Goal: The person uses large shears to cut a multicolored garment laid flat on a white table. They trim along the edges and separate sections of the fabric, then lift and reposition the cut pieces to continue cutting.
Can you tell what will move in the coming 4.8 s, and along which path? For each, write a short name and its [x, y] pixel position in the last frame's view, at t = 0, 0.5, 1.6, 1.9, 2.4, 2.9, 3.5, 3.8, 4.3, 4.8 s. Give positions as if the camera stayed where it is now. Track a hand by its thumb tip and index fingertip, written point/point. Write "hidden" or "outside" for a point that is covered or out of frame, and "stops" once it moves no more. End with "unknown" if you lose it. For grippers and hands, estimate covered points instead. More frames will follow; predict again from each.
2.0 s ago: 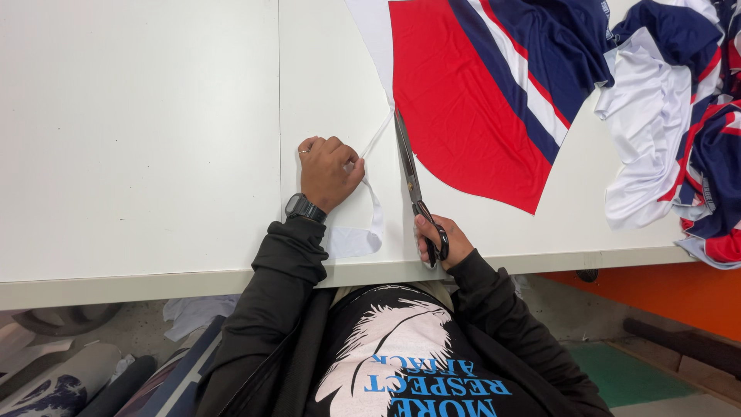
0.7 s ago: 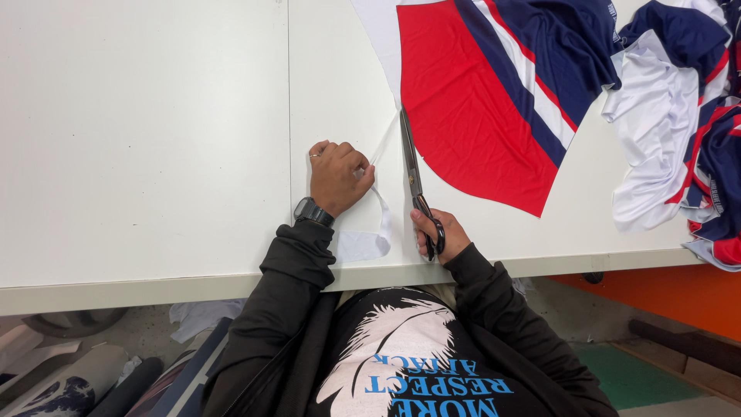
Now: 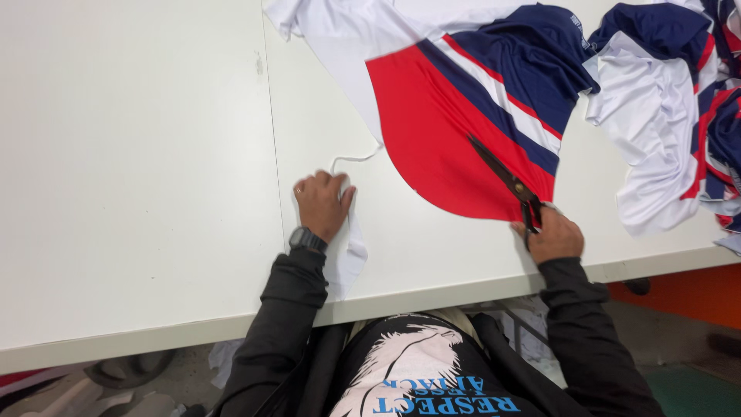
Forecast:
large black-handled shears: [518, 188] [481, 234] [419, 225] [417, 223] [418, 219] [414, 216] [408, 217] [408, 210] [407, 209] [407, 200]
red, navy and white fabric panel: [463, 98] [479, 117] [465, 120] [464, 118] [459, 114] [460, 113] [457, 110] [452, 109] stops
left hand: [349, 186]/[342, 180] [389, 184]/[379, 170] [383, 173]/[378, 176] stops
right hand: [509, 223]/[537, 213] [482, 272]/[484, 278] [423, 246]/[428, 267] [420, 246]/[425, 265] [424, 241]/[427, 261] [416, 236]/[421, 257] [411, 236]/[413, 257] [409, 229]/[413, 251] [407, 228]/[414, 249] [405, 218]/[413, 239]

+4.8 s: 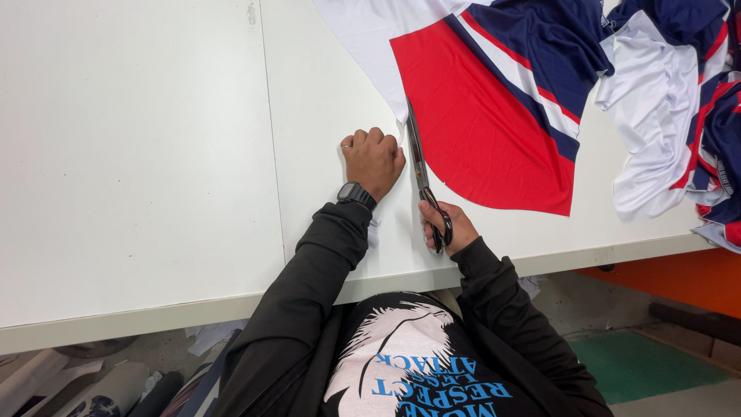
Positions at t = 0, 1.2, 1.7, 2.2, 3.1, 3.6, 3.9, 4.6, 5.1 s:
large black-handled shears: [424, 182] [427, 170] [429, 168] [428, 158] [426, 146] [423, 142] [424, 134] [424, 126] [422, 121]
red, navy and white fabric panel: [482, 85] [483, 80] [485, 80] [486, 74] [484, 72] [484, 69] stops
left hand: [398, 151]/[392, 154] [396, 132]/[395, 101] [398, 131]/[397, 100] [397, 129]/[397, 98] stops
right hand: [421, 201]/[426, 222] [427, 190]/[431, 214] [428, 190]/[434, 210] [433, 177]/[433, 200] [431, 165]/[433, 189] [426, 163]/[431, 184] [430, 154]/[431, 179] [428, 145]/[432, 170] [427, 141]/[432, 166]

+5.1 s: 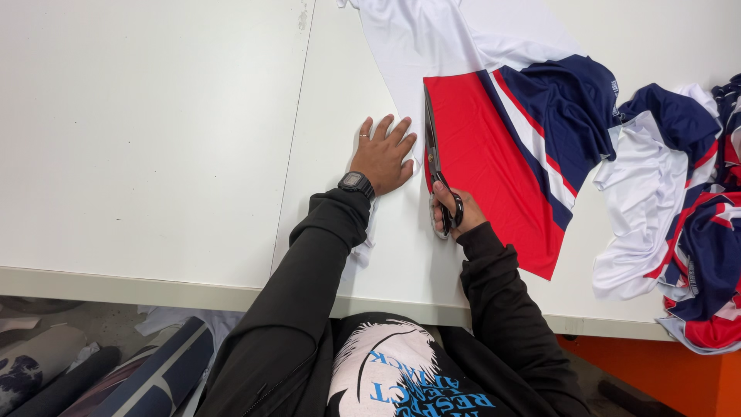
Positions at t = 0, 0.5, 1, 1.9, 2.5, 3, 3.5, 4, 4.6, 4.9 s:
large black-handled shears: [434, 163] [433, 160] [433, 154] [523, 297] [594, 254] outside [696, 81] [572, 118] [535, 175] [540, 203]
red, navy and white fabric panel: [498, 125] [495, 125] [494, 122] [464, 176] [482, 152] [515, 163] [586, 19] [471, 46] [462, 76] [472, 85]
left hand: [408, 163]/[411, 135] [407, 164]/[411, 135] [408, 163]/[411, 134] [376, 192]/[371, 186] [340, 155]/[329, 146] outside [425, 77]/[417, 48] [399, 146]/[390, 117] [401, 220]/[396, 188] [399, 219]/[391, 185]
right hand: [436, 182]/[436, 205] [434, 179]/[435, 199] [433, 174]/[437, 194] [527, 323]/[541, 313] [582, 291]/[596, 285] outside outside [571, 149]/[591, 140] [541, 201]/[567, 188] [547, 222]/[573, 208]

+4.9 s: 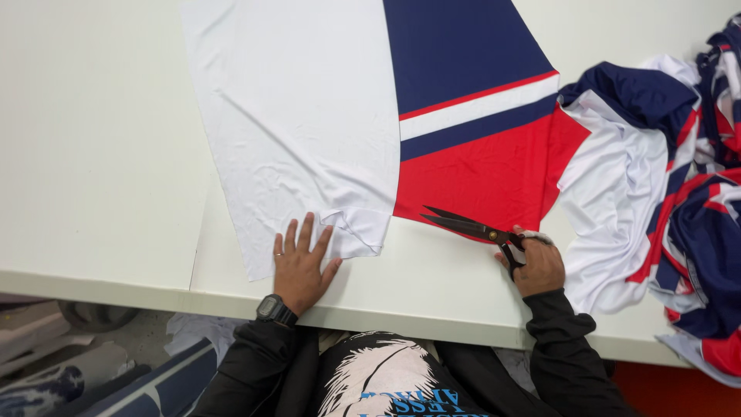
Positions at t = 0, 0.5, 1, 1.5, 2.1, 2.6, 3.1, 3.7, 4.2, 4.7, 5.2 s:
large black-handled shears: [487, 234] [448, 327] [417, 367] [395, 350] [390, 347] [390, 345] [390, 344] [393, 334] [394, 334] [398, 320] [398, 317]
red, navy and white fabric panel: [399, 125] [385, 164] [380, 193] [365, 199] [359, 204] [358, 203] [361, 203] stops
left hand: [338, 263]/[329, 230] [349, 278]/[346, 243] [348, 284]/[344, 249] [348, 289]/[346, 255] stops
right hand: [496, 253]/[520, 239] [440, 366]/[443, 363] [409, 406]/[406, 412] [383, 387]/[383, 397] [376, 380]/[378, 392] [376, 379]/[379, 391] [377, 380]/[378, 394] [380, 368]/[381, 381] [378, 369]/[381, 382] [386, 352]/[386, 368] [386, 349]/[388, 364]

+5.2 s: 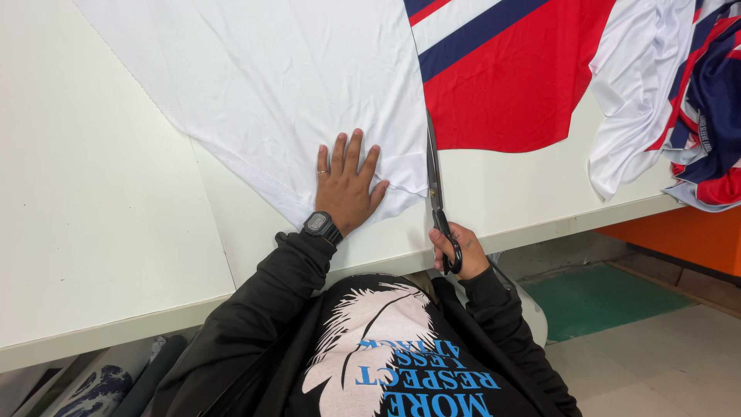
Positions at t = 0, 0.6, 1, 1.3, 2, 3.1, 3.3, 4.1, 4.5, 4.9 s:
large black-handled shears: [437, 197] [438, 186] [437, 184] [438, 183] [438, 169] [439, 152] [438, 151] [438, 135] [438, 134] [439, 120]
red, navy and white fabric panel: [382, 79] [383, 77] [382, 75] [382, 76] [380, 75] [382, 68] [381, 66] [382, 64] [382, 61] [382, 58]
right hand: [431, 228]/[433, 242] [437, 216]/[440, 233] [432, 215]/[434, 228] [437, 213]/[439, 228] [439, 198]/[442, 216] [443, 180]/[446, 201] [439, 183]/[444, 200] [441, 164]/[445, 186] [440, 164]/[446, 184] [446, 148]/[447, 171]

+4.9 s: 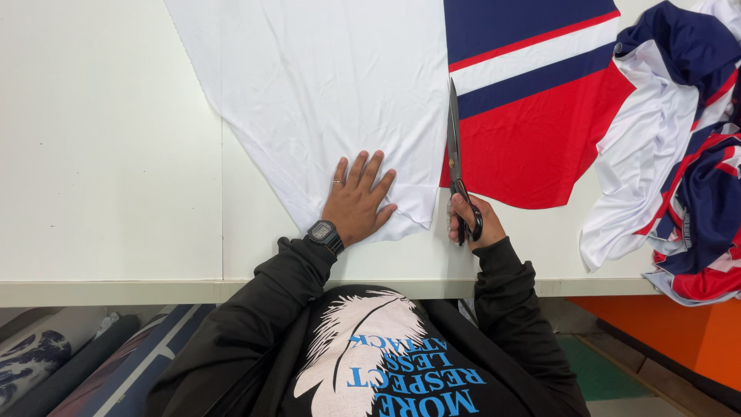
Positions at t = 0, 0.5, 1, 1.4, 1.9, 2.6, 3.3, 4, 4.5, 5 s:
large black-handled shears: [455, 167] [455, 160] [460, 155] [461, 146] [462, 142] [461, 129] [460, 111] [459, 105] [459, 95] [458, 85]
red, navy and white fabric panel: [415, 102] [416, 101] [416, 96] [418, 95] [417, 92] [416, 87] [416, 82] stops
right hand: [457, 193]/[453, 215] [456, 187]/[455, 210] [464, 182]/[461, 204] [463, 171]/[462, 194] [465, 166]/[462, 190] [458, 154]/[463, 178] [461, 135]/[461, 161] [461, 130]/[461, 157] [455, 120]/[460, 145] [459, 107]/[460, 135]

